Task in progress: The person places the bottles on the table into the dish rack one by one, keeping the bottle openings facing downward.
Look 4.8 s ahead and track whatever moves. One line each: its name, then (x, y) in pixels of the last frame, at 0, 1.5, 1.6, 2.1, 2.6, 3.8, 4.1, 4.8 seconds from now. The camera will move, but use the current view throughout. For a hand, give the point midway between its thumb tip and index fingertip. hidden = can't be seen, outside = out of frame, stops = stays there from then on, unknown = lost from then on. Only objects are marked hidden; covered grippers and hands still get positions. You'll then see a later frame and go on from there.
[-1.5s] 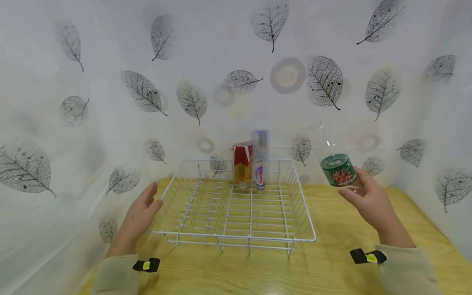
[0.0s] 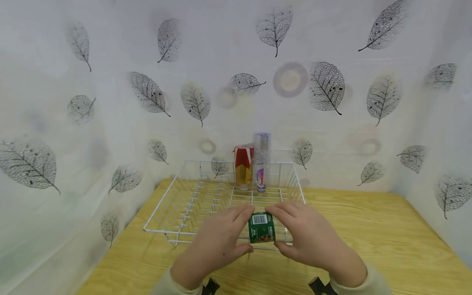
clear plastic bottle with green label: (261, 227) (264, 220) (265, 219) (274, 223) (276, 226) (281, 228) (284, 230) (288, 230)
left hand: (254, 229) (260, 225) (263, 226) (274, 229) (277, 232) (235, 199) (199, 189) (165, 198)
right hand: (270, 227) (296, 200) (297, 199) (293, 198) (277, 204) (281, 200) (283, 200) (287, 198)

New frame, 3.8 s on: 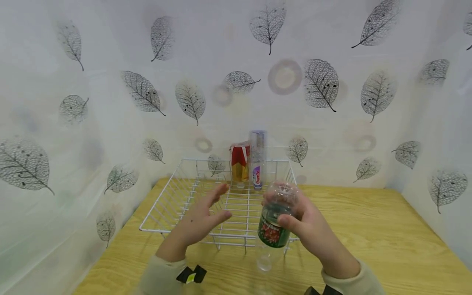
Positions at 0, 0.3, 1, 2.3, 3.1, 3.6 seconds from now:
clear plastic bottle with green label: (275, 225) (277, 227) (281, 227) (295, 164) (278, 156) (277, 159)
left hand: (230, 197) (194, 187) (161, 197) stops
right hand: (274, 198) (276, 197) (281, 195) (303, 142) (282, 138) (279, 143)

